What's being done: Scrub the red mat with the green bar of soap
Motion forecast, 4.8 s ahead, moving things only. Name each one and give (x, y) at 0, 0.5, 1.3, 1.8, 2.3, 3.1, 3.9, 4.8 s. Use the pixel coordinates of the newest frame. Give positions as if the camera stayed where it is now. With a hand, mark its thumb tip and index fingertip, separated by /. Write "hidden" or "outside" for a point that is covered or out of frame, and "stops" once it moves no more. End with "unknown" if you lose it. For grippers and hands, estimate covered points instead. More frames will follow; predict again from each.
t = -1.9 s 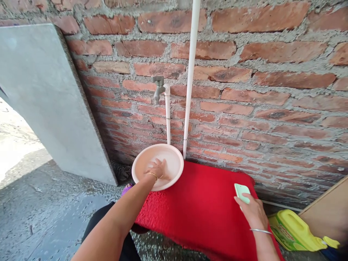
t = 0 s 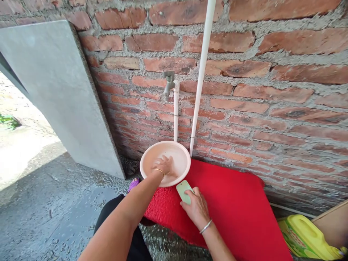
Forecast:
pale green soap-shaped scrub brush: (185, 191) (189, 189) (225, 205) (215, 205) (236, 220) (281, 250) outside hidden
right hand: (184, 202)/(184, 194) (187, 198)/(188, 190) (223, 214)/(225, 207) (213, 216)/(214, 208) unknown

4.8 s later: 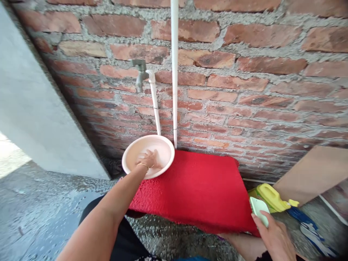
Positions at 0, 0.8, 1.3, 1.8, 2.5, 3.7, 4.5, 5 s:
pale green soap-shaped scrub brush: hidden (190, 194) (230, 194) (192, 185) (195, 181) (247, 187) (217, 173) (215, 169)

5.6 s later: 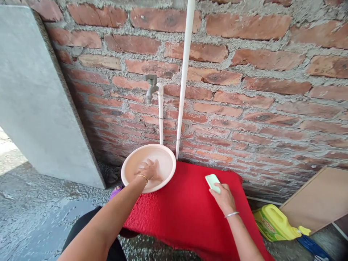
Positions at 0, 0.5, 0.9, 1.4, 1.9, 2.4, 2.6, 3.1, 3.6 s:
pale green soap-shaped scrub brush: (213, 183) (210, 181) (191, 177) (245, 189) (183, 175) (248, 188) (223, 176) (197, 169) (243, 183)
right hand: (212, 189)/(213, 184) (209, 187)/(210, 183) (190, 185)/(190, 178) (241, 190)/(246, 190) (183, 183)/(183, 177) (242, 188)/(246, 188) (221, 181)/(223, 178) (196, 175)/(197, 170) (240, 183)/(245, 184)

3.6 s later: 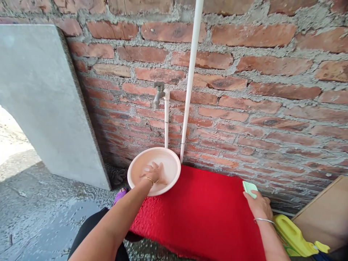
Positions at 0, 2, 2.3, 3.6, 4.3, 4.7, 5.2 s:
pale green soap-shaped scrub brush: (251, 190) (223, 199) (168, 208) (242, 205) (249, 218) (192, 185) (190, 175)
right hand: (247, 189)/(252, 191) (220, 206)/(218, 201) (169, 219)/(168, 212) (238, 211)/(237, 207) (244, 223)/(245, 219) (188, 192)/(190, 187) (187, 182)/(190, 178)

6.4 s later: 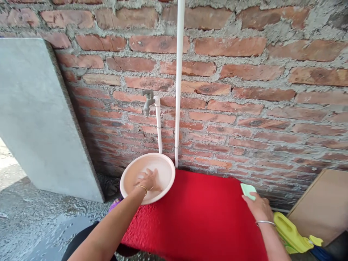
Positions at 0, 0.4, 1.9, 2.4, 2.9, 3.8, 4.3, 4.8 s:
pale green soap-shaped scrub brush: (249, 191) (189, 185) (262, 224) (192, 239) hidden hidden (176, 212) (254, 227)
right hand: (243, 192)/(248, 193) (188, 194)/(189, 188) (259, 228)/(261, 226) (199, 257)/(196, 243) unknown

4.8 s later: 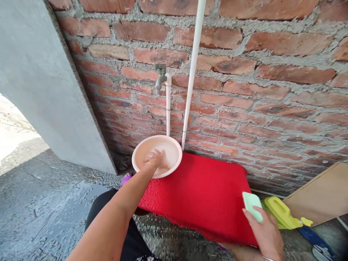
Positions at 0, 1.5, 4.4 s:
pale green soap-shaped scrub brush: (253, 206) (268, 216) (240, 176)
right hand: (249, 210)/(251, 208) (262, 215)/(265, 215) (234, 175)/(239, 177)

